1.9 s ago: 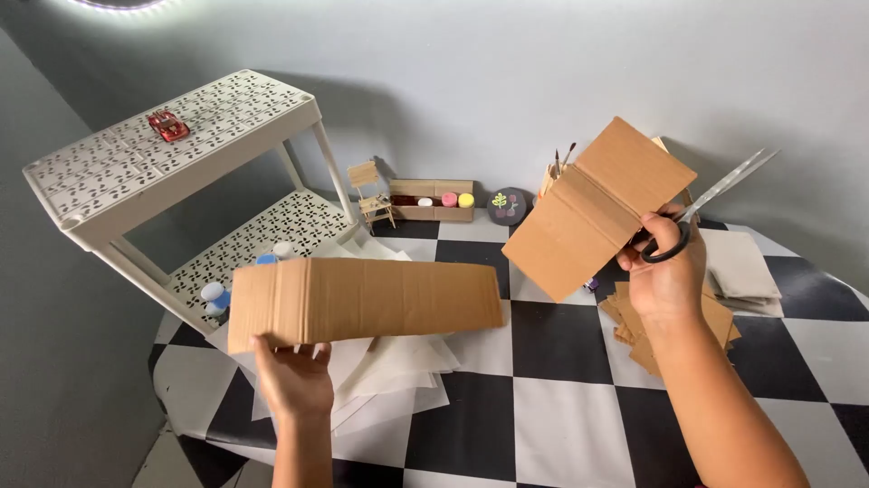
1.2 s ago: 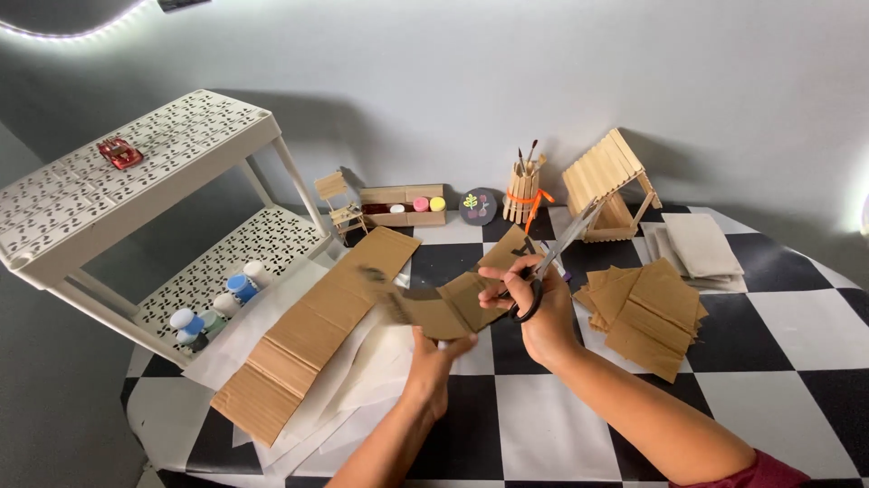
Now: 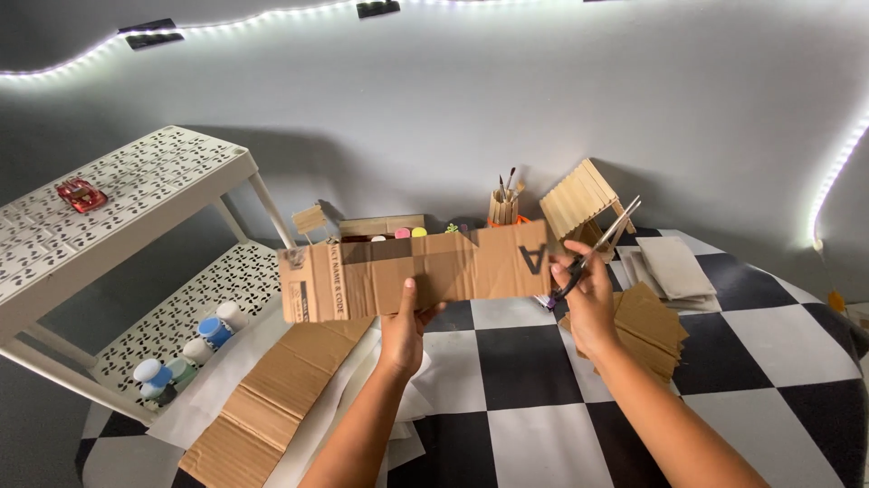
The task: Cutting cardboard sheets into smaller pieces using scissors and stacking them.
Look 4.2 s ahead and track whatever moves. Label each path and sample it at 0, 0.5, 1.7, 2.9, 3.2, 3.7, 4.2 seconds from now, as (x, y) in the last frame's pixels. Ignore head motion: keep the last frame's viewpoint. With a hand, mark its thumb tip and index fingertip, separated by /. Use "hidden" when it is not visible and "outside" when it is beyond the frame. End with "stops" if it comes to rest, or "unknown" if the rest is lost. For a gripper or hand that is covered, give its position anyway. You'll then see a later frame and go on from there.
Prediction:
black-handled scissors: (588, 258) (489, 336) (493, 327) (508, 310) (511, 308) (486, 338) (479, 359)
cardboard strip with black lettering: (414, 271) (378, 276) (418, 288) (442, 298) (428, 297) (387, 283) (415, 282)
left hand: (410, 276)/(410, 272) (370, 288)/(379, 286) (414, 298)/(413, 297) (439, 310)/(437, 311) (388, 303)/(393, 304) (375, 300)/(390, 300) (418, 304)/(401, 291)
right hand: (555, 260)/(567, 242) (493, 359)/(471, 344) (480, 347)/(477, 336) (497, 322)/(504, 343) (495, 318)/(503, 341) (490, 344)/(466, 352) (472, 370)/(462, 367)

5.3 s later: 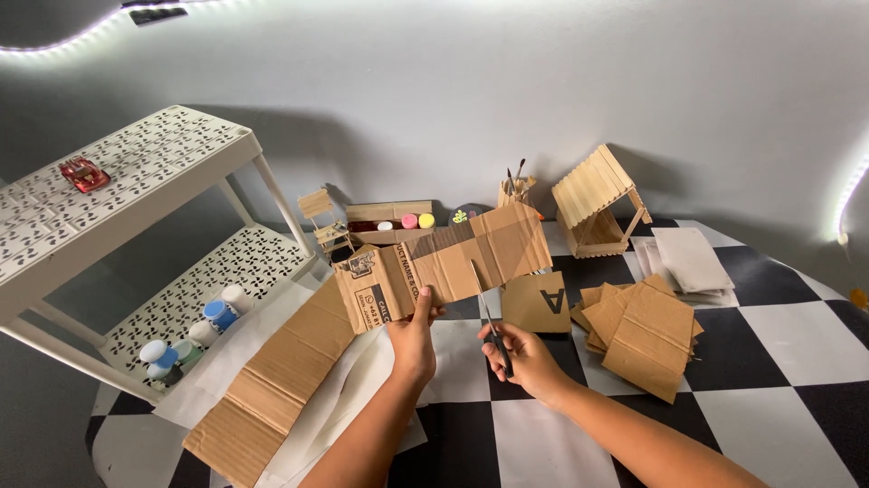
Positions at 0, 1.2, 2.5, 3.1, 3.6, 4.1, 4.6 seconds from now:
black-handled scissors: (493, 332) (507, 317) (518, 292) (550, 282) (556, 277) (519, 290) (475, 341)
cardboard strip with black lettering: (441, 264) (471, 277) (425, 277) (463, 285) (465, 289) (438, 271) (420, 271)
left hand: (425, 289)/(434, 306) (449, 296)/(445, 299) (426, 282)/(427, 280) (412, 275)/(402, 264) (417, 272)/(418, 273) (386, 266)/(387, 270) (365, 263)/(369, 266)
right hand: (482, 344)/(481, 342) (501, 322)/(491, 321) (511, 309)/(505, 309) (518, 305)/(528, 290) (525, 299)/(537, 283) (506, 302)/(502, 299) (480, 350)/(468, 366)

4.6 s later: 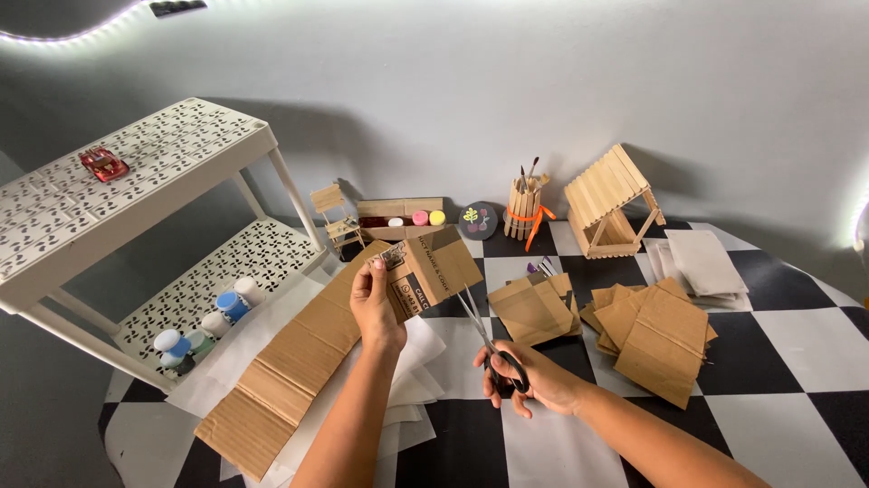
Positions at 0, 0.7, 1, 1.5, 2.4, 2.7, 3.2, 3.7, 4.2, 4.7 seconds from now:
black-handled scissors: (487, 344) (487, 350) (486, 354) (487, 354) (493, 351) (493, 352) (499, 340) (505, 337) (505, 332) (503, 330)
cardboard strip with black lettering: (432, 271) (461, 284) (456, 285) (461, 290) (463, 302) (462, 303) (465, 308) (466, 301) (465, 304) (457, 303)
left hand: (377, 262)/(380, 265) (403, 276)/(406, 277) (403, 280)/(406, 281) (408, 281)/(410, 284) (427, 285)/(427, 288) (428, 285)/(427, 289) (435, 289)/(435, 292) (472, 302)/(445, 283) (473, 303)/(449, 289) (461, 299)/(441, 281)
right hand: (492, 353)/(479, 370) (495, 360)/(473, 370) (487, 365)/(474, 373) (480, 370)/(478, 373) (488, 359)/(484, 368) (482, 364)/(479, 367) (493, 350)/(487, 358) (492, 345)/(487, 348) (508, 337)/(485, 349) (496, 343)/(492, 350)

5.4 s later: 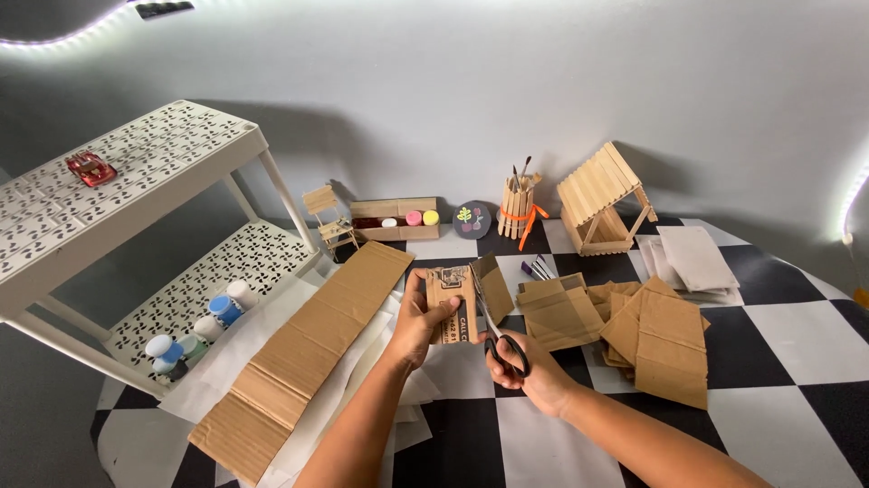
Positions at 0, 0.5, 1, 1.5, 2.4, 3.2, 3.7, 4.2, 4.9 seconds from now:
black-handled scissors: (493, 329) (508, 315) (527, 300) (520, 293) hidden (525, 301) (525, 301) (516, 301) (509, 304)
cardboard strip with black lettering: (451, 302) (410, 284) (479, 320) (461, 293) (496, 298) outside hidden hidden hidden
cardboard strip with triangle pattern: (300, 352) (300, 352) (300, 352) (300, 352) (300, 352) (300, 352) (300, 352) (324, 334) (414, 293)
left hand: (456, 299)/(437, 286) (415, 277)/(401, 258) (499, 323)/(473, 290) (459, 302)/(434, 272) (499, 317)/(466, 279) (685, 382)/(701, 372) (422, 320)/(415, 289) (350, 369)/(332, 299) (359, 284)/(403, 278)
right hand: (499, 337)/(474, 345) (499, 328)/(495, 329) (504, 331)/(515, 309) (523, 329)/(535, 289) (515, 313)/(523, 285) (861, 399)/(820, 415) (570, 311)/(558, 300) (526, 307)/(533, 293) (527, 323)/(527, 305)

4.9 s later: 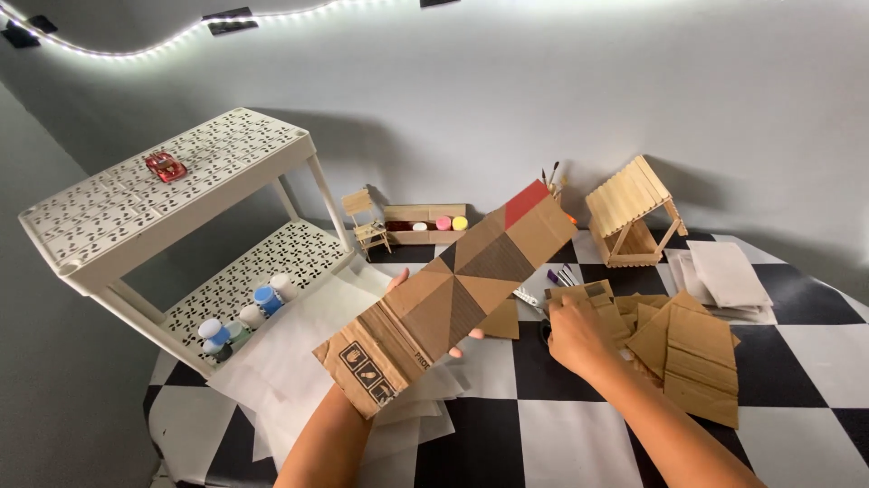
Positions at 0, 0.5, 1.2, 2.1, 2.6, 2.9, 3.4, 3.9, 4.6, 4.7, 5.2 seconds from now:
black-handled scissors: (539, 309) (617, 259) (612, 261) (614, 260) (605, 265) (590, 269) (516, 326) stops
cardboard strip with triangle pattern: (448, 291) (449, 300) (452, 286) (460, 290) (452, 272) (427, 274) (410, 265) (441, 277) (445, 281) (455, 284) (445, 285)
left hand: (397, 280)/(438, 277) (409, 296)/(440, 293) (429, 295)/(455, 295) (437, 301)/(465, 302) (451, 314)/(456, 295) (443, 294)/(450, 291) (420, 286)/(433, 285) (446, 303)/(455, 303) (454, 306)/(460, 307) (459, 309)/(467, 311) (457, 310)/(469, 318)
right hand: (557, 329)/(557, 311) (604, 275)/(619, 245) (580, 281)/(602, 262) (584, 281)/(604, 262) (572, 283)/(595, 267) (566, 273)/(568, 272) (505, 336)/(501, 339) (505, 334)/(504, 337) (502, 326)/(496, 324) (509, 320)/(500, 322) (498, 329)/(505, 332)

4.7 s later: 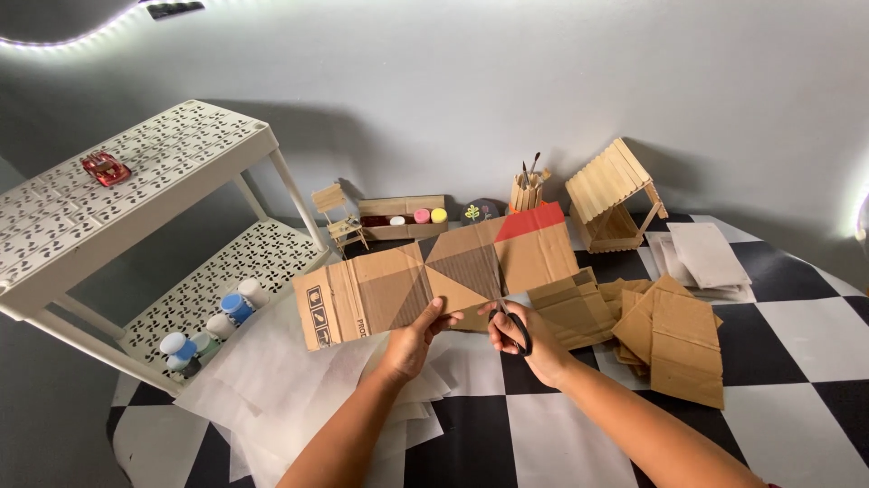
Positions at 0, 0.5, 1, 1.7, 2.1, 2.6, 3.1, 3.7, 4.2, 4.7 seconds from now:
black-handled scissors: (504, 309) (501, 312) (510, 293) (494, 314) (481, 327) (485, 325) (485, 321) (495, 317) (505, 304) (505, 295)
cardboard strip with triangle pattern: (434, 275) (424, 277) (439, 282) (391, 252) (426, 260) (432, 261) (431, 259) (446, 268) (454, 280) (433, 288)
left hand: (440, 300)/(449, 302) (438, 301)/(450, 308) (450, 306)/(461, 318) (362, 279)/(362, 272) (404, 296)/(397, 283) (415, 300)/(409, 287) (412, 298)/(407, 288) (427, 303)/(420, 296) (442, 301)/(436, 294) (446, 307)/(434, 297)
right hand: (491, 309)/(482, 311) (480, 318)/(487, 321) (489, 293)/(505, 331) (485, 307)/(473, 314) (466, 332)/(467, 335) (471, 329)/(469, 332) (466, 334)/(475, 336) (475, 320)/(480, 328) (491, 300)/(491, 334) (494, 295)/(499, 337)

